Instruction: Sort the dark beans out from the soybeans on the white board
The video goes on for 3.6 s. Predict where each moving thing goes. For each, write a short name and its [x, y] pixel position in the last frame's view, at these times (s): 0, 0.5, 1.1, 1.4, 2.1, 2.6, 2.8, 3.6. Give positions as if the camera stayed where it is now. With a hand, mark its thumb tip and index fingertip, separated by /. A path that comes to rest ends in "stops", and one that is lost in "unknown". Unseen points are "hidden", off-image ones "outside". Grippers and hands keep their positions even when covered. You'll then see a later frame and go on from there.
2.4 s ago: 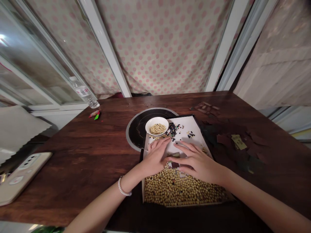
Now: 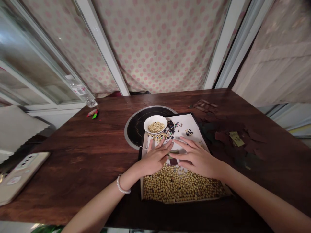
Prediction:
left hand: [168, 157]/[177, 145] [167, 158]/[177, 146] [166, 157]/[176, 145] [167, 158]/[176, 143] [165, 150]/[171, 143] [165, 150]/[172, 144] [166, 149]/[172, 143] [168, 149]/[172, 144]

